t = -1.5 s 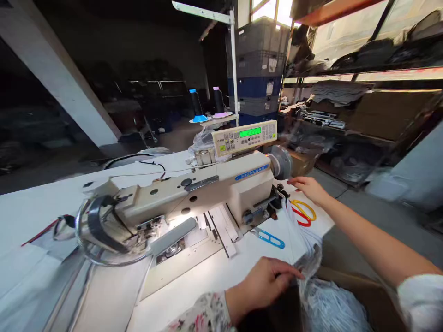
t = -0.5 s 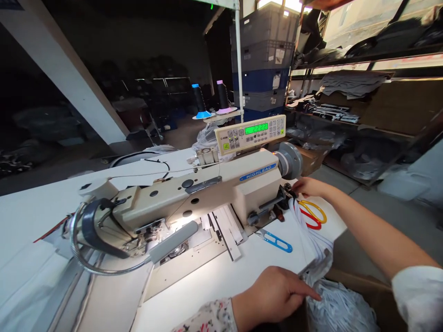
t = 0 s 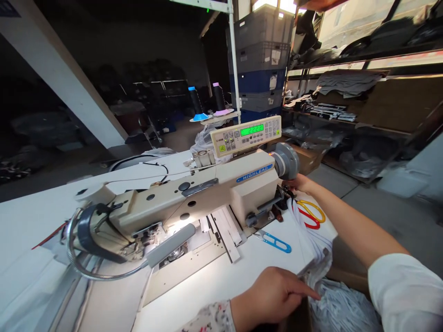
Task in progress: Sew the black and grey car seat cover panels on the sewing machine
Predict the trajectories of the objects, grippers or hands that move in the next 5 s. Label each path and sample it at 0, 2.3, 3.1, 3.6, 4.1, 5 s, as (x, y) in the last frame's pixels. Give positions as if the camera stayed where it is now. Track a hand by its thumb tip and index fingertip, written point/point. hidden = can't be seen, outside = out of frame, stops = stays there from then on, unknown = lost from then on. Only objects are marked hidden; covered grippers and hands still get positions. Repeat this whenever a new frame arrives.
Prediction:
blue thread snips: (275, 243) (275, 243) (314, 200) (303, 213) (291, 229) (204, 274)
small metal bobbin: hidden hidden hidden hidden outside (191, 275)
left hand: (301, 297)/(322, 300) (300, 301)/(321, 301) (317, 318)/(337, 317) unknown
right hand: (283, 184)/(288, 188) (298, 148)/(301, 140) (313, 196)/(306, 182) (287, 188)/(284, 181) (278, 227)/(273, 218) (187, 284)/(198, 268)

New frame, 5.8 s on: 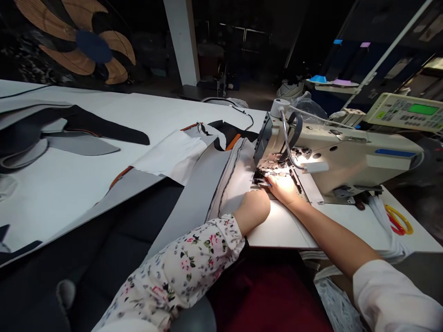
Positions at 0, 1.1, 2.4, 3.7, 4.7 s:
blue thread snips: hidden (318, 229) (286, 205) (288, 187) (290, 186)
black and grey car seat cover: (176, 203) (176, 203) (173, 193) (170, 198) (170, 198)
left hand: (266, 203)/(263, 196) (268, 194)/(264, 187) (232, 175)/(233, 182) (265, 233)/(267, 239) (267, 235)/(267, 241)
right hand: (265, 183)/(268, 181) (320, 227)/(305, 215) (278, 202)/(272, 202) (278, 184)/(286, 189) (281, 184)/(279, 183)

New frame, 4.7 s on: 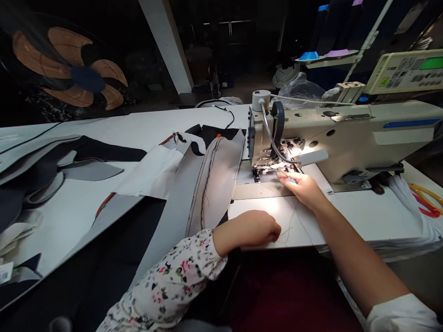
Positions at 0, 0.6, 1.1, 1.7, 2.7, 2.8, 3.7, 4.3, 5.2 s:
blue thread snips: (291, 180) (288, 181) (246, 179) (267, 209) (342, 198) (329, 169) (325, 176) stops
black and grey car seat cover: (173, 207) (173, 207) (173, 207) (173, 207) (173, 207) (173, 207) (190, 219) (211, 248) (218, 245)
left hand: (272, 237)/(273, 242) (272, 235)/(273, 240) (274, 241)/(276, 245) (276, 251)/(278, 253) (318, 315)/(330, 313) (289, 279)/(298, 275) (235, 183)/(245, 177) (246, 184)/(252, 178) (253, 184)/(255, 186)
right hand: (281, 180)/(280, 178) (281, 180)/(283, 174) (246, 183)/(252, 182) (268, 212)/(267, 208) (347, 199)/(337, 183) (336, 180)/(326, 164) (235, 255)/(226, 249) (285, 227)/(261, 231) (279, 218)/(267, 223)

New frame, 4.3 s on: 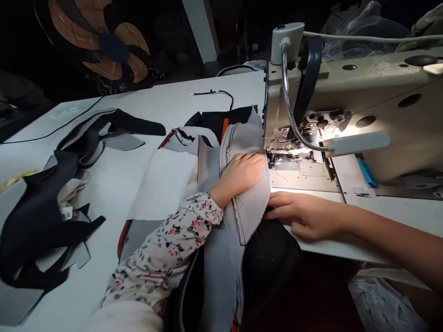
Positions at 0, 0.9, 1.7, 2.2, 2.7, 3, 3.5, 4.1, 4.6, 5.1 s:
black and grey car seat cover: (215, 226) (221, 225) (220, 214) (217, 223) (220, 223) (221, 221) (219, 220) (220, 218) (224, 226) (225, 219)
left hand: (256, 169)/(264, 163) (264, 170)/(267, 172) (271, 171)/(271, 170) (268, 196)/(277, 176) (266, 190)/(273, 177) (262, 189)/(272, 178) (263, 186)/(271, 177) (263, 183)/(271, 180) (268, 194)/(275, 190) (268, 191)/(271, 194)
right hand: (294, 227)/(263, 225) (288, 215)/(272, 218) (281, 206)/(277, 205) (278, 208)/(281, 205) (278, 211)/(275, 197) (279, 212)/(275, 201) (287, 221)/(267, 207) (282, 206)/(277, 207) (285, 208)/(273, 205) (286, 204)/(274, 203)

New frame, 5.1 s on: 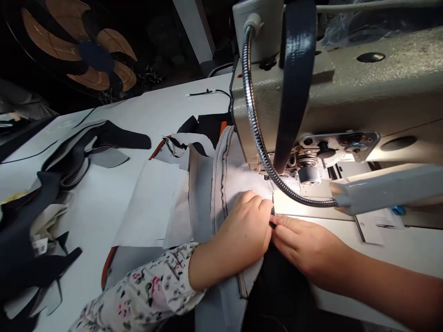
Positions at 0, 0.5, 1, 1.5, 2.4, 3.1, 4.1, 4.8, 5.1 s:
black and grey car seat cover: (218, 244) (221, 236) (219, 232) (224, 232) (231, 229) (218, 247) (214, 237) (217, 215) (216, 209)
left hand: (262, 219)/(266, 222) (266, 202)/(265, 208) (263, 203)/(271, 202) (260, 196)/(260, 205) unknown
right hand: (284, 243)/(269, 236) (283, 228)/(266, 218) (285, 228)/(267, 216) (278, 223)/(265, 217) (278, 218)/(268, 214) (283, 225)/(275, 223) (291, 226)/(270, 217) (286, 222)/(266, 202) (279, 224)/(263, 201)

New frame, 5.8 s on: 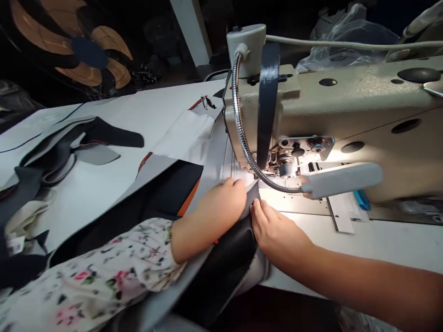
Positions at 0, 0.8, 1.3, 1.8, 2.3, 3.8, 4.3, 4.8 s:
black and grey car seat cover: (190, 217) (192, 206) (195, 191) (189, 199) (190, 199) (188, 196) (188, 195) (190, 201)
left hand: (236, 198)/(242, 201) (252, 199)/(250, 206) (252, 185)/(252, 192) (247, 195)/(250, 202) (252, 198)/(249, 205) (244, 188)/(242, 194) (257, 195)/(257, 194) unknown
right hand: (259, 227)/(251, 211) (265, 213)/(256, 204) (266, 204)/(255, 192) (261, 226)/(254, 205) (254, 224)/(250, 206) (266, 182)/(262, 191) (260, 196)/(257, 192) (261, 209)/(253, 200)

